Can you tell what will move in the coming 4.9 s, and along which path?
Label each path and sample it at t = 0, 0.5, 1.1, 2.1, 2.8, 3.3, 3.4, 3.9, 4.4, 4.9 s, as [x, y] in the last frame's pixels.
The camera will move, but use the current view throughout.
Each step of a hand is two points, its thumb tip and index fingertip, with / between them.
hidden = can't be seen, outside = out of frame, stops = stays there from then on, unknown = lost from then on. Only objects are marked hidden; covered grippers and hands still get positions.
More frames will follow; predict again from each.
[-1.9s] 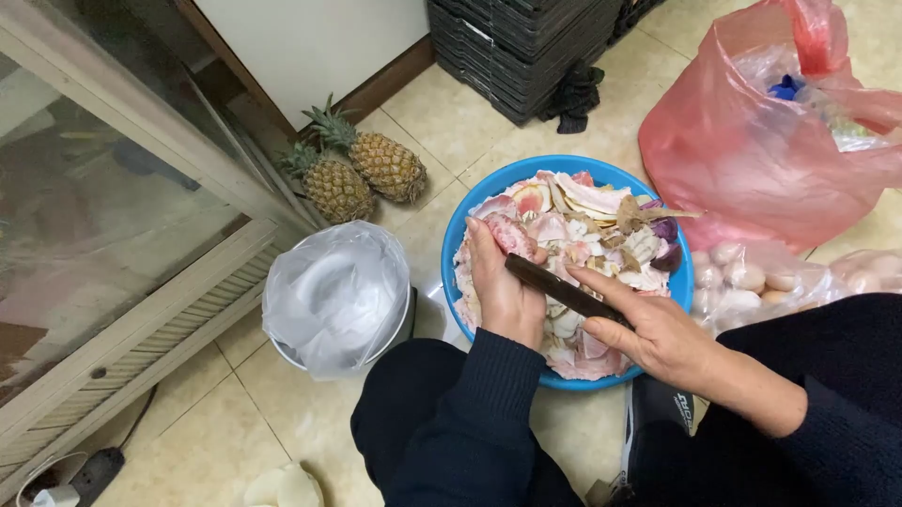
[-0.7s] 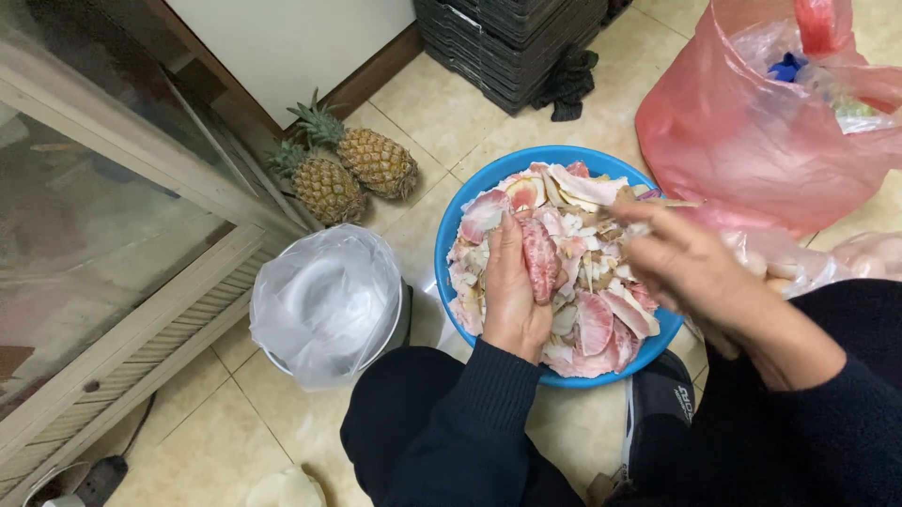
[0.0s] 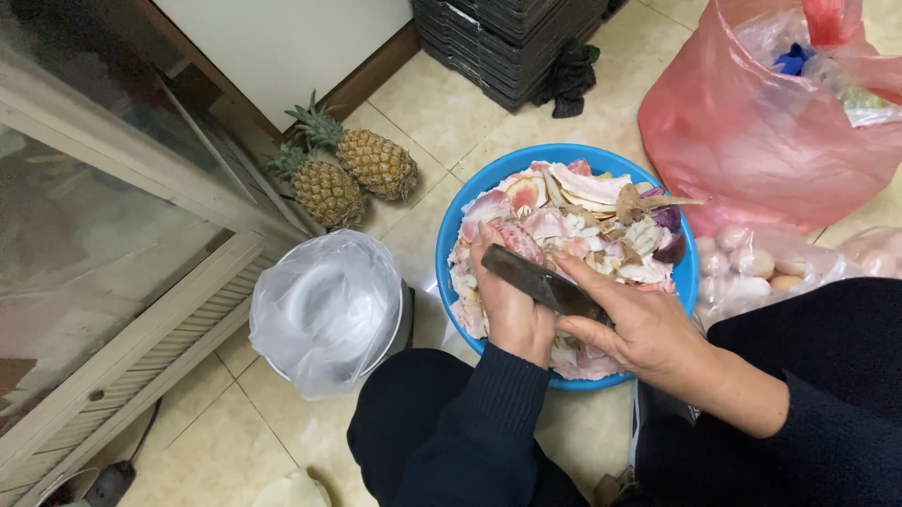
dark-bladed knife with wooden handle: [595, 310] [584, 302] [592, 300] [617, 309] [605, 294] [601, 310] [599, 307] [595, 295] [621, 317] [605, 305]
peeled pink pomelo segment: [526, 258] [527, 251] [537, 258] [532, 265] [544, 273] [527, 258] [532, 257] [542, 274] stops
left hand: [479, 218]/[501, 231] [485, 236]/[509, 246] [502, 233]/[521, 229] [497, 224]/[522, 206] [494, 230]/[527, 230] [496, 238]/[521, 225] [500, 239]/[523, 224] [506, 239]/[527, 220] [508, 233]/[533, 209] [512, 245]/[527, 218]
right hand: [560, 326]/[554, 254] [549, 310]/[540, 245] [555, 309]/[543, 246] [601, 334]/[587, 235] [571, 309]/[565, 227] [571, 330]/[563, 251] [563, 320]/[555, 242] [583, 312]/[557, 263] [600, 343]/[578, 255] [575, 330]/[568, 252]

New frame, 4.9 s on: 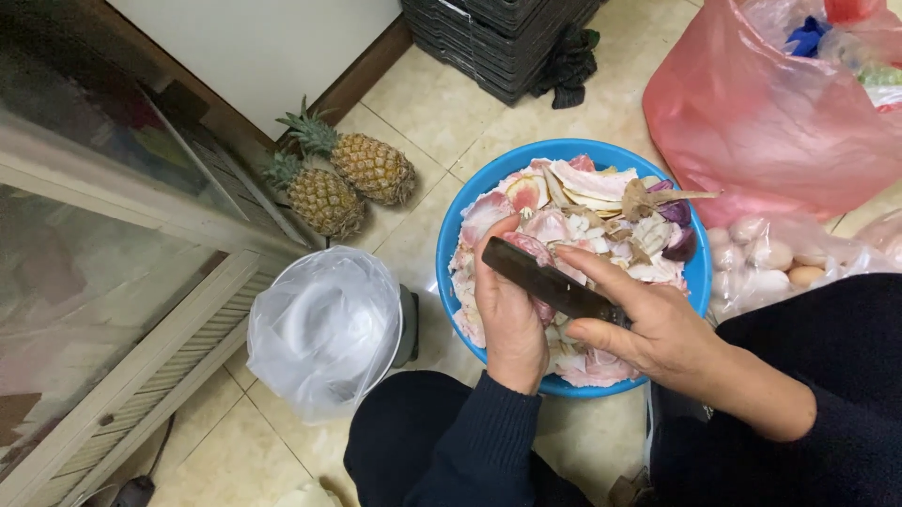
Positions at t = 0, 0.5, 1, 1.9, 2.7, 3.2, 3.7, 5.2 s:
dark-bladed knife with wooden handle: [606, 311] [604, 302] [628, 317] [615, 311] [637, 304] [622, 320] [611, 310] [626, 316]
peeled pink pomelo segment: [536, 276] [544, 286] [533, 286] [550, 295] [546, 295] [543, 289] [559, 300] [556, 311]
left hand: [503, 253]/[519, 222] [513, 250]/[528, 222] [503, 248]/[524, 224] [527, 258]/[546, 234] [527, 255]/[552, 223] [520, 259]/[541, 233] [537, 262]/[558, 244] [543, 280]/[559, 270]
right hand: [575, 338]/[564, 255] [600, 313]/[563, 257] [611, 341]/[577, 258] [589, 340]/[567, 273] [628, 330]/[596, 229] [592, 347]/[570, 263] [606, 330]/[565, 271] [629, 319]/[579, 284]

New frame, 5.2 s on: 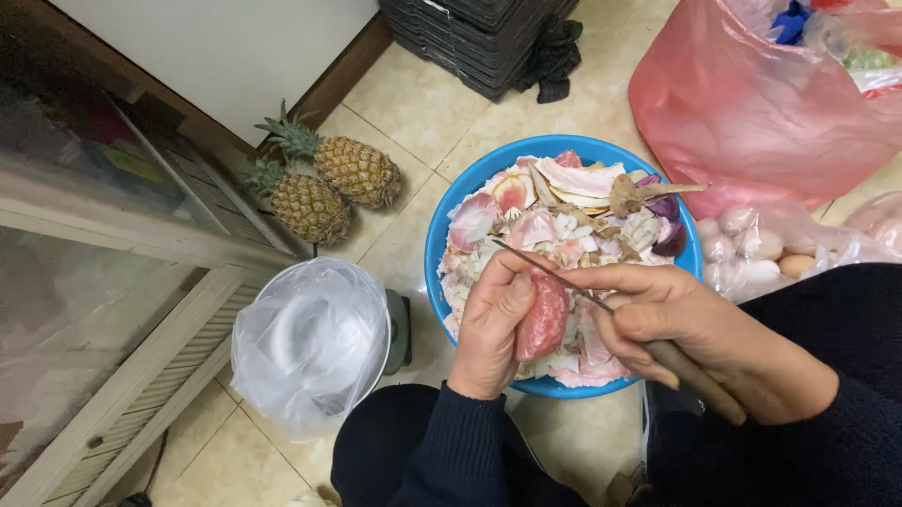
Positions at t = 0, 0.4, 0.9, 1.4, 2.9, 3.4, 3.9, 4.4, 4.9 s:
dark-bladed knife with wooden handle: [615, 314] [689, 280] [622, 341] [622, 285] [671, 238] [772, 256] [714, 222] [582, 292] [568, 278]
peeled pink pomelo segment: [541, 313] [526, 319] [512, 305] [483, 297] [329, 308] stops
pink pomelo segment with pale membrane: hidden [624, 310] [624, 310] [624, 310] [624, 310] [588, 289] [536, 259] [496, 227] [481, 223]
left hand: [526, 281]/[544, 270] [517, 287]/[534, 277] [488, 264]/[511, 253] [456, 264]/[479, 250] [479, 284]/[478, 274] [642, 295]/[640, 298] [504, 204]/[501, 216] [466, 187]/[476, 194] [445, 184]/[456, 194]
right hand: [617, 317]/[565, 282] [713, 273]/[619, 223] [629, 347]/[565, 261] [616, 278]/[583, 236] [666, 215]/[651, 172] [753, 258]/[744, 206] [700, 235]/[666, 159] [560, 309]/[533, 241] [549, 297]/[520, 238]

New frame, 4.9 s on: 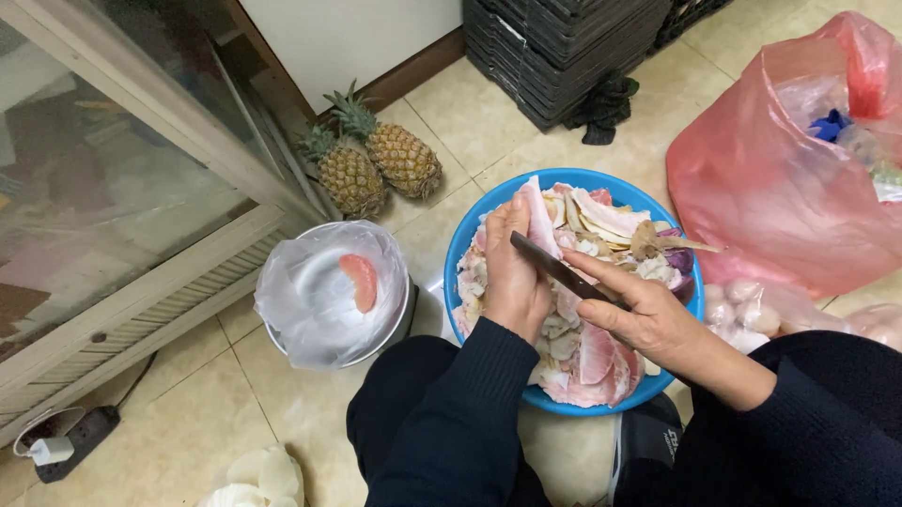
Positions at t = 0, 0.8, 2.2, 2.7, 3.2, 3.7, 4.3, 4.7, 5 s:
dark-bladed knife with wooden handle: [603, 300] [602, 302] [603, 276] [607, 272] [638, 264] [659, 253] [627, 297] [628, 326] [628, 326]
pink pomelo segment with pale membrane: [541, 231] [541, 238] [558, 251] [568, 263] [571, 267] [576, 280] [584, 282] [577, 264] [575, 268]
left hand: [512, 193]/[515, 205] [516, 199]/[523, 215] [542, 219]/[545, 216] [557, 231]/[560, 223] [568, 233]/[583, 220] [583, 250]/[590, 248] [579, 241]/[593, 248] [558, 226]/[559, 239] [553, 227]/[561, 236]
right hand: [583, 312]/[565, 256] [581, 319]/[565, 252] [582, 297]/[571, 232] [582, 289]/[576, 225] [638, 250]/[609, 231] [668, 237]/[624, 225] [606, 285]/[619, 264] [612, 262]/[610, 251] [593, 268]/[591, 255]

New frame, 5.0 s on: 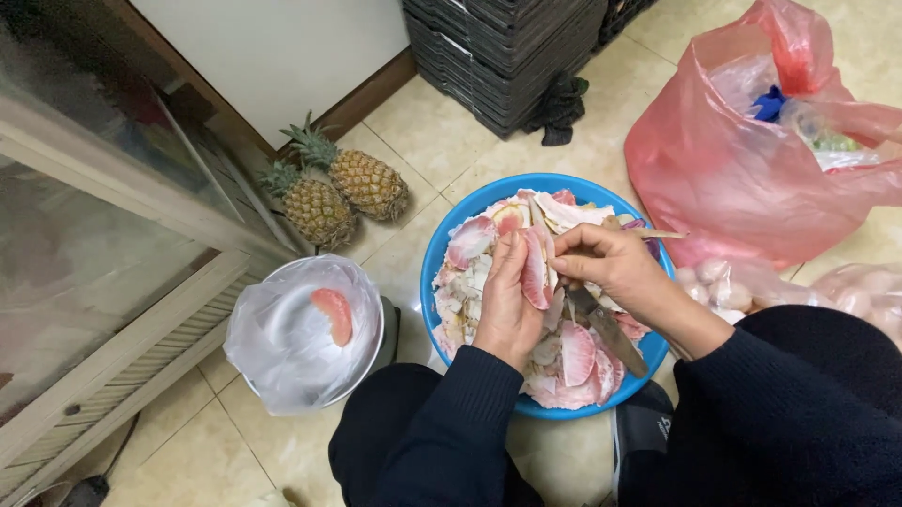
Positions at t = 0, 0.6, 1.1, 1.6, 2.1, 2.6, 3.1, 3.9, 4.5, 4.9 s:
pink pomelo segment with pale membrane: [536, 268] [550, 261] [556, 262] [534, 255] [532, 252] [499, 241] [511, 242] [543, 258] [531, 251] [558, 259]
left hand: [511, 229]/[520, 237] [550, 237]/[550, 225] [565, 244]/[560, 231] [530, 236]/[539, 229] [549, 242]/[544, 224] [489, 222]/[485, 200] [535, 244]/[500, 213] [550, 256]/[541, 236] [533, 244]/[517, 226] [549, 250]/[529, 237]
right hand: [556, 264]/[552, 251] [570, 255]/[564, 253] [570, 256]/[567, 256] [576, 255]/[573, 253] [563, 256]/[563, 258] [577, 227]/[563, 254] [544, 257]/[547, 252] [583, 246]/[595, 240] [568, 283]/[584, 250] [584, 241]/[586, 217]

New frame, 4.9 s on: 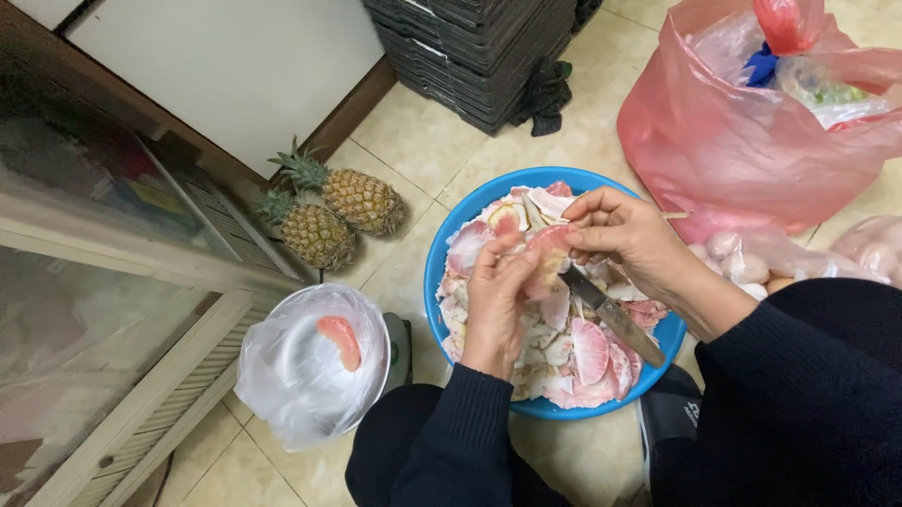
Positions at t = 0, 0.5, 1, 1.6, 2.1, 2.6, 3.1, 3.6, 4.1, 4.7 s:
pink pomelo segment with pale membrane: [547, 258] [545, 258] [553, 260] [547, 268] [532, 264] [503, 259] [499, 271] [534, 259] [537, 259] [537, 270]
left hand: [535, 252]/[514, 239] [523, 253]/[524, 247] [533, 252]/[532, 248] [523, 245]/[541, 236] [513, 244]/[525, 230] [509, 236]/[499, 219] [466, 246]/[494, 229] [514, 261]/[519, 223] [529, 256]/[515, 230] [523, 258]/[520, 239]
right hand: [572, 236]/[571, 211] [563, 250]/[557, 206] [574, 241]/[563, 216] [574, 238]/[571, 229] [571, 246]/[567, 238] [541, 269]/[551, 273] [568, 289]/[584, 269] [536, 270]/[546, 246] [556, 249]/[556, 246] [559, 259]/[556, 252]

